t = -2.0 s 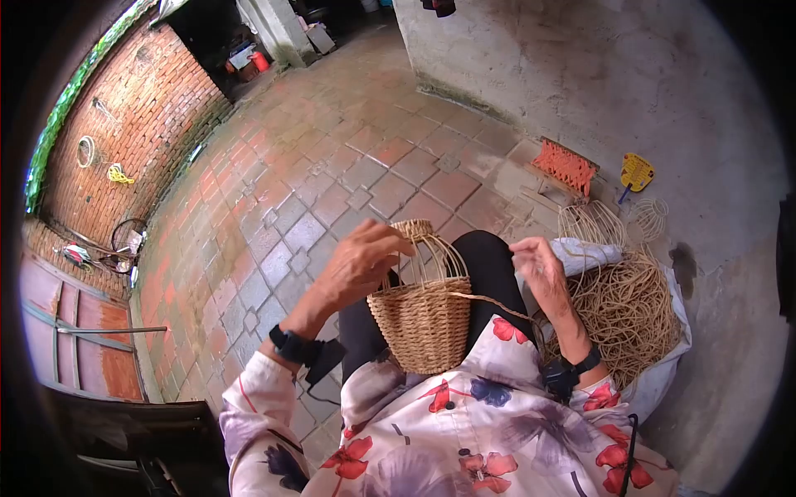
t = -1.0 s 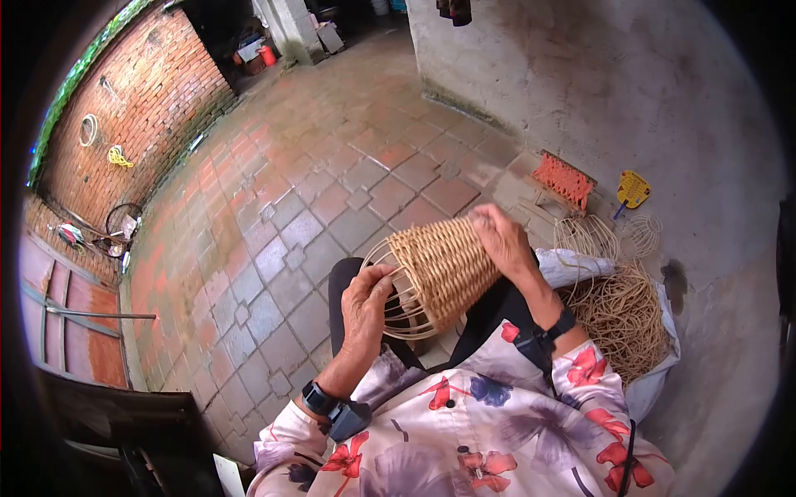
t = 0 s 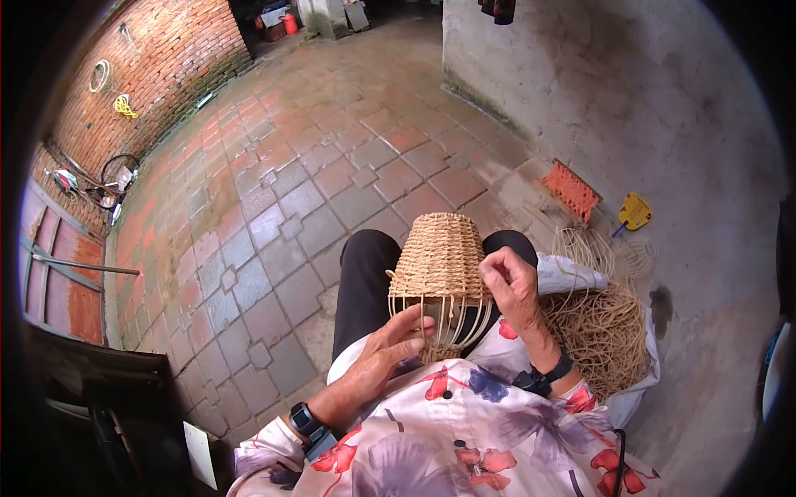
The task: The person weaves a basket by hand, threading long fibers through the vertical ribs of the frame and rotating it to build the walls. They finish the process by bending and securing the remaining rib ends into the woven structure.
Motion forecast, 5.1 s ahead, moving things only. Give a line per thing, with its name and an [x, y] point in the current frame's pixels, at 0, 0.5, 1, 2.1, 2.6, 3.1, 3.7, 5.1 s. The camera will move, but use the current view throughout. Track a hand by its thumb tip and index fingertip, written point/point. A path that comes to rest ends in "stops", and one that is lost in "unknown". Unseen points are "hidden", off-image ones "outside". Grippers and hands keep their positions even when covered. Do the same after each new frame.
left hand: [423, 342]/[420, 310] [407, 287]/[408, 275] [413, 277]/[410, 272] [429, 277]/[420, 276] [425, 266]/[429, 261] [424, 263]/[427, 267] [419, 270]/[431, 264] [433, 274]/[429, 267]
right hand: [483, 268]/[486, 269] [463, 291]/[456, 271] [452, 284]/[458, 276] [471, 252]/[479, 266] [403, 239]/[406, 247] [436, 234]/[432, 240] [428, 271]/[427, 270] [455, 277]/[460, 270]

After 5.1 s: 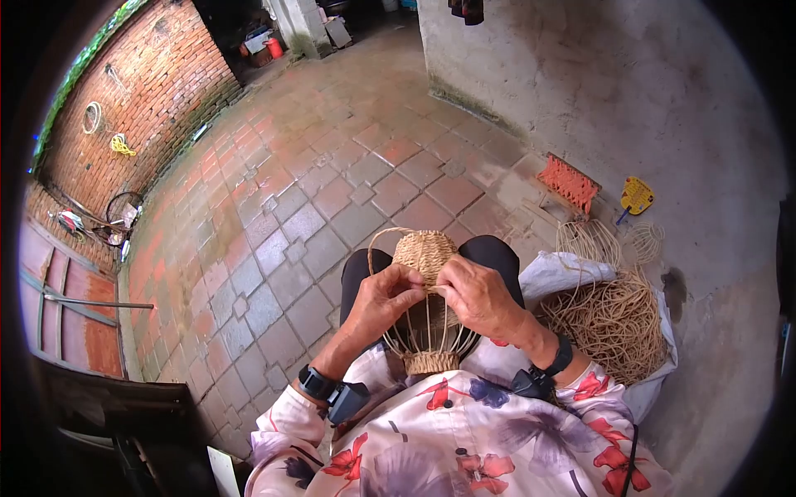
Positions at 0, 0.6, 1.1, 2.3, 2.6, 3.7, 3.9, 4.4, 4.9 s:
left hand: [422, 290]/[418, 283] [423, 287]/[423, 285] [419, 274]/[416, 276] [411, 288]/[409, 284] [411, 292]/[407, 286] [410, 304]/[401, 305] [406, 314]/[397, 303] [415, 338]/[417, 330] [399, 310]/[396, 316]
right hand: [443, 291]/[448, 284] [433, 284]/[429, 277] [427, 289]/[432, 280] [425, 285]/[425, 274] [427, 281]/[425, 274] [438, 272]/[441, 267] [461, 228]/[461, 202] [570, 272]/[567, 274] [570, 331]/[566, 333]

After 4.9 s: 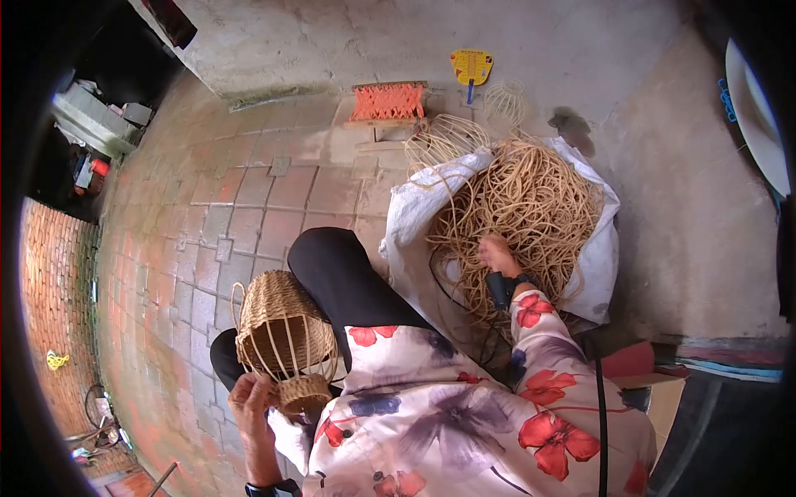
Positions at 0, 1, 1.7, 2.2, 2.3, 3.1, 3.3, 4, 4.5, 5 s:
long twisted fiber strand: hidden [421, 165] [208, 350] [273, 366] [272, 373] [242, 346] [252, 344] [261, 379] [295, 381] [308, 391]
left hand: [261, 376]/[265, 381] [243, 383]/[243, 375] [153, 411]/[164, 409] [193, 491]/[197, 490] outside [211, 399]/[221, 396] [203, 409]/[211, 411] [234, 416]/[220, 401] [260, 382]/[262, 381] [281, 391]/[276, 386]
right hand: [477, 242]/[475, 245] [415, 132]/[432, 123] [328, 259]/[325, 259] [459, 147]/[462, 149] [465, 136]/[472, 140] [294, 295]/[291, 289] [335, 256]/[337, 253] [303, 339]/[308, 336] [266, 340]/[262, 327] [311, 345]/[307, 341]

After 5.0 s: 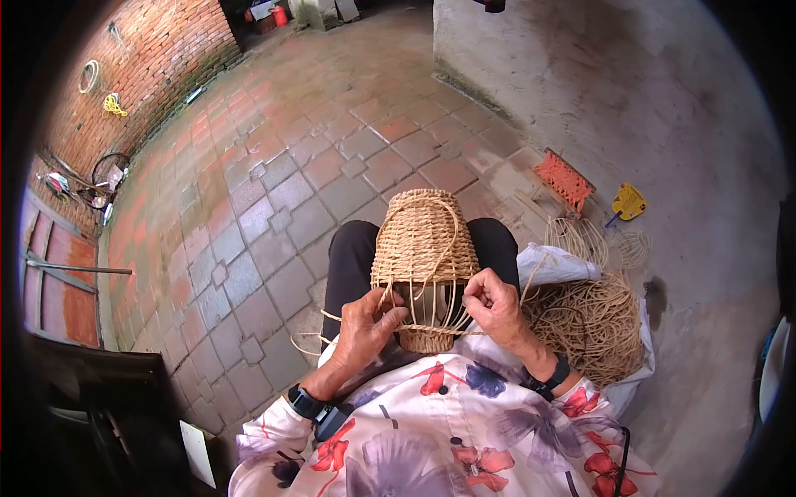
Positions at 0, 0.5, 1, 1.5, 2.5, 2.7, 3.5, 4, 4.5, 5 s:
left hand: [401, 311]/[396, 303] [404, 315]/[397, 310] [409, 322]/[402, 309] [420, 326]/[412, 304] [403, 311]/[398, 297] [399, 309]/[395, 299] [403, 292]/[399, 282] [406, 286]/[409, 276] [399, 287]/[403, 284] [400, 296]/[402, 289]
right hand: [467, 297]/[472, 292] [464, 290]/[455, 269] [459, 291]/[464, 285] [442, 304]/[429, 291] [488, 294]/[481, 289] [471, 292]/[469, 279] [447, 285]/[454, 279] [479, 284]/[484, 279] [453, 296]/[460, 284] [450, 298]/[459, 287]

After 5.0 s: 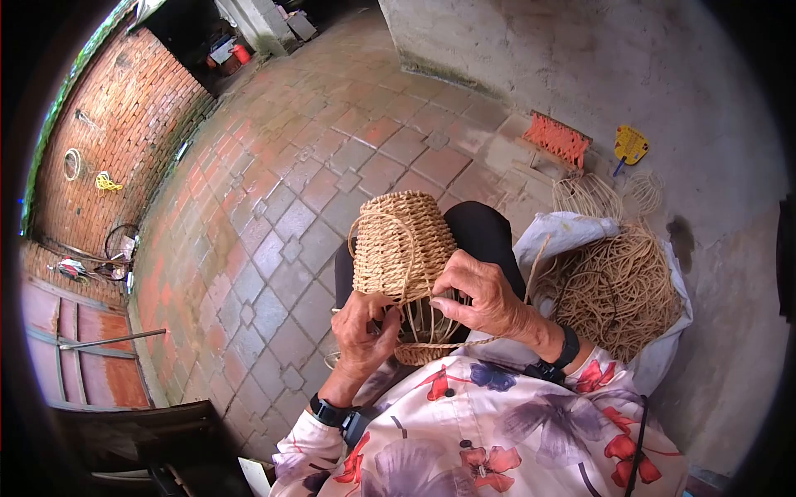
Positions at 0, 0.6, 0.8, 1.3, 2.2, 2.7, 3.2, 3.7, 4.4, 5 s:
long twisted fiber strand: [432, 345] [423, 343] [423, 340] [419, 327] [418, 312] [420, 351] stops
left hand: [390, 310]/[388, 305] [348, 314]/[363, 323] [368, 319]/[373, 321] [359, 281]/[376, 291] [357, 267]/[373, 273] [356, 286]/[369, 280] [369, 298]/[370, 290] [373, 300]/[369, 300] [377, 298]/[376, 295] [377, 296]/[383, 292]
right hand: [438, 304]/[443, 292] [460, 301]/[464, 295] [460, 295]/[471, 282] [455, 270]/[451, 266] [460, 296]/[467, 286] [467, 350]/[461, 349] [473, 347]/[462, 343] stops

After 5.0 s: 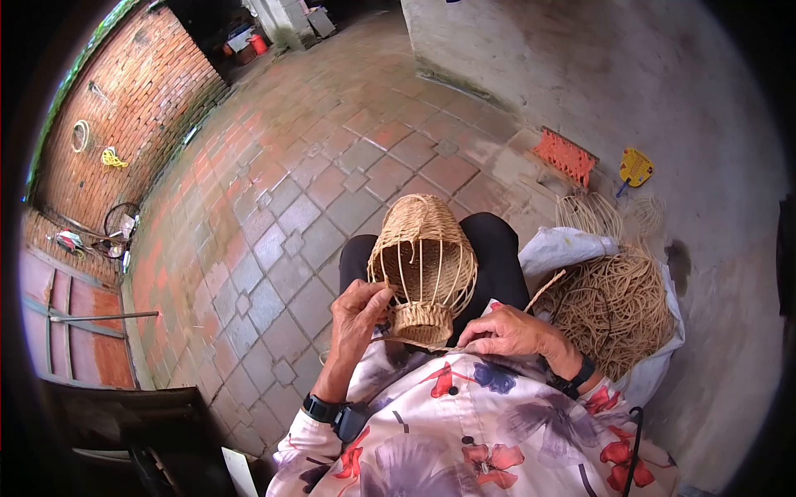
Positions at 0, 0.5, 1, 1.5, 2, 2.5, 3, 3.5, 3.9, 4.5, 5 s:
partly woven basket: [422, 265] [418, 264] [417, 262] [399, 240] [423, 223] [421, 220] [424, 253] [423, 278] [421, 277] [431, 274] [423, 278]
long twisted fiber strand: [423, 347] [419, 355] [424, 354] [412, 353] [416, 352] [418, 352] [410, 347] [403, 350] [404, 349] [395, 349] [328, 351]
left hand: [387, 291]/[392, 289] [389, 291]/[397, 292] [381, 277]/[391, 281] [340, 245]/[347, 241] [370, 191]/[379, 195] [393, 192]/[403, 200] [413, 227]/[414, 240] [455, 273]/[452, 268] [440, 281]/[438, 273] [361, 287]/[372, 293] [382, 314]/[378, 318]
right hand: [473, 351]/[464, 343] [467, 285]/[464, 275] [452, 266]/[445, 262] [468, 238]/[460, 227] [465, 204]/[467, 184] [476, 227]/[477, 207] [460, 295]/[456, 284] [464, 346]/[461, 345] [451, 255]/[442, 244] [474, 246]/[477, 252] [464, 241]/[464, 243]

